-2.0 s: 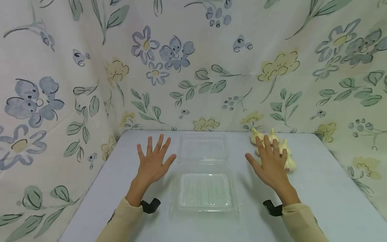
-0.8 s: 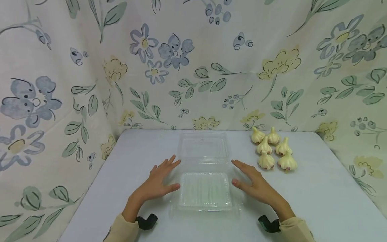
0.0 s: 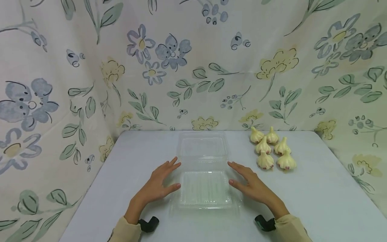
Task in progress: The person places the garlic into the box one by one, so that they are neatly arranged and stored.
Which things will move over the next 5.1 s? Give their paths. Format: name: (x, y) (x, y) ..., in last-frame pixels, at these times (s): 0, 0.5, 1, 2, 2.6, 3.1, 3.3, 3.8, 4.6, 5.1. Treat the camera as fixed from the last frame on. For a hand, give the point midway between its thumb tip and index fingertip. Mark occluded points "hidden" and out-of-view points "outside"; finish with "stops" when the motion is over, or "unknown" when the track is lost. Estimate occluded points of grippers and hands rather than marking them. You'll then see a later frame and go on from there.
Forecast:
garlic bulb: (286, 161) (286, 161) (286, 161) (286, 161) (286, 161) (286, 161) (286, 161) (286, 160) (288, 157) (282, 150)
right hand: (229, 173) (229, 171) (229, 169) (266, 156) (289, 154) (289, 160) (287, 160) (287, 161) (289, 156) (284, 151)

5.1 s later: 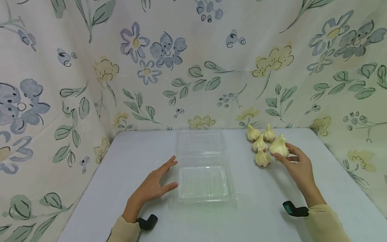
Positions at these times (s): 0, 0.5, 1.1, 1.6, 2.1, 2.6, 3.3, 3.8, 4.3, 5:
garlic bulb: (279, 148) (265, 149) (241, 154) (225, 158) (210, 164) (201, 166) (192, 169) (188, 171) stops
right hand: (281, 149) (267, 149) (243, 155) (226, 160) (210, 165) (200, 168) (189, 170) (184, 172) stops

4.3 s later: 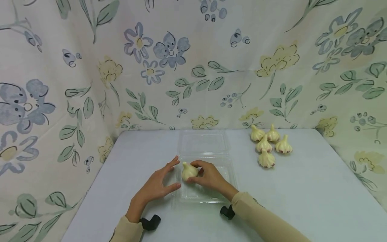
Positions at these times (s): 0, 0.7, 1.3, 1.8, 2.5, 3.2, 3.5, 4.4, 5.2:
right hand: (188, 174) (188, 172) (191, 170) (201, 169) (218, 160) (244, 156) (250, 157) (266, 158) (265, 158)

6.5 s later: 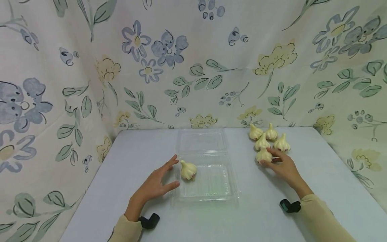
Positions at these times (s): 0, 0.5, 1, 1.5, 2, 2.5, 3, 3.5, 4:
garlic bulb: (264, 157) (260, 153) (251, 153) (241, 154) (234, 156) (225, 158) (216, 165) (206, 174) (198, 180)
right hand: (264, 156) (261, 152) (252, 153) (242, 154) (234, 156) (225, 160) (215, 166) (203, 176) (196, 183)

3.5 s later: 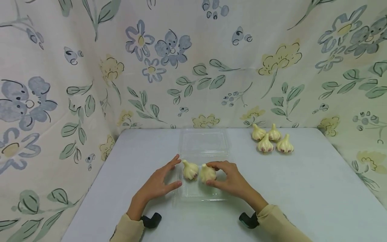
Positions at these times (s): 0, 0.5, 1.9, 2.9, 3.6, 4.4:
garlic bulb: (208, 174) (200, 180) (192, 185) stops
right hand: (205, 176) (198, 183) (189, 187) (188, 187) (196, 183) (209, 171)

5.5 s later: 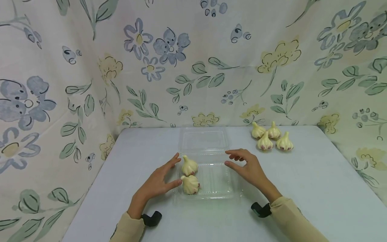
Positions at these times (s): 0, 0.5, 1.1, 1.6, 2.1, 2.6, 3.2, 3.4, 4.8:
right hand: (226, 159) (233, 157) (243, 155) (251, 153) (261, 150) (266, 146) (266, 143) stops

